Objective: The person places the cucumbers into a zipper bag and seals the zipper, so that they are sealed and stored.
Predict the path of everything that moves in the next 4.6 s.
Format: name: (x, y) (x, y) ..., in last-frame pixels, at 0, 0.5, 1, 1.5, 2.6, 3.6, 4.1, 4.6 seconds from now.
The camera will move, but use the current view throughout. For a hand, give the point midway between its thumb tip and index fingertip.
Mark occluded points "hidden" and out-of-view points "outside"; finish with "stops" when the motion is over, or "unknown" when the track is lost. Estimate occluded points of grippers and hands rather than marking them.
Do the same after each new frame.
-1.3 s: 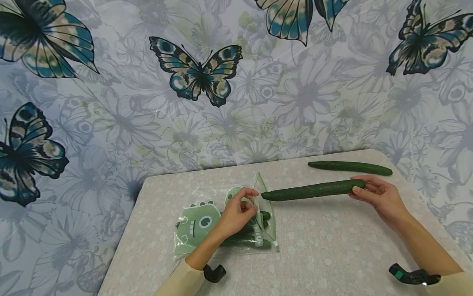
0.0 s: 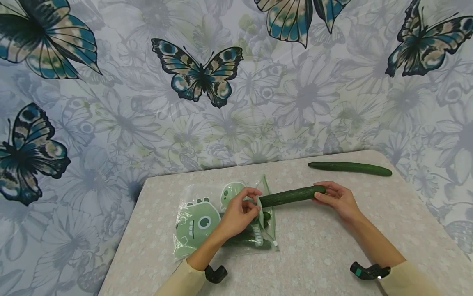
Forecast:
thick dark green cucumber: (278, 199) (261, 200) (246, 201) (230, 204) (224, 205) stops
right hand: (309, 190) (286, 195) (270, 196) (255, 199) (271, 201) (363, 174) (382, 169) (379, 171)

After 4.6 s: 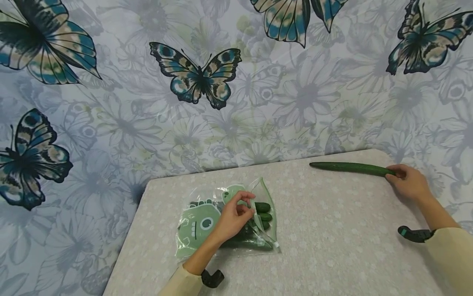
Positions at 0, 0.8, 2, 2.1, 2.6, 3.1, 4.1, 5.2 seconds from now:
slightly curved green cucumber: (353, 168) (355, 166) (313, 182) (307, 183) (281, 192) (278, 193) (247, 195) (232, 196)
right hand: (382, 171) (382, 170) (347, 179) (342, 180) (314, 188) (310, 190) (272, 196) (256, 194)

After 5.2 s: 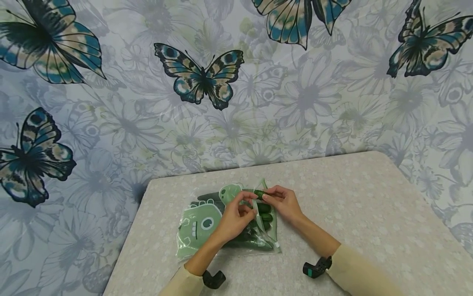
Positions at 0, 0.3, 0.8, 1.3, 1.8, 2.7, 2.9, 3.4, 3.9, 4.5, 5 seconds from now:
left hand: (251, 204) (250, 204) (251, 204) (253, 203) (262, 200) (244, 239) (239, 247) (238, 253) (237, 250) stops
right hand: (258, 195) (257, 197) (259, 198) (267, 198) (285, 204) (270, 230) (269, 240) (271, 247) (270, 250) (266, 240) (266, 239)

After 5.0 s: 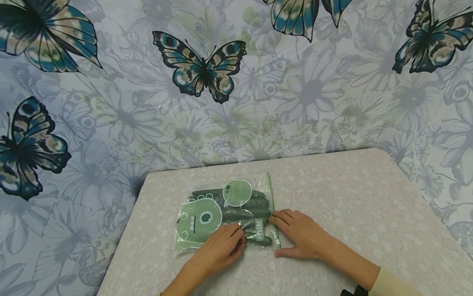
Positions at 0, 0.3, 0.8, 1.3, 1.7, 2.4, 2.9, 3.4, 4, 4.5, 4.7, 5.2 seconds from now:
left hand: (235, 244) (235, 243) (235, 241) (259, 238) (257, 233) (259, 233) (264, 232) stops
right hand: (265, 236) (265, 233) (267, 239) (265, 235) (267, 231) (267, 228) (269, 229) (269, 215) (267, 210) (266, 212) stops

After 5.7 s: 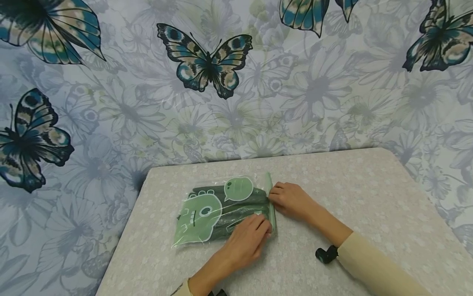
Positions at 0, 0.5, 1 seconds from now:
right hand: (266, 201) (265, 191) (264, 179)

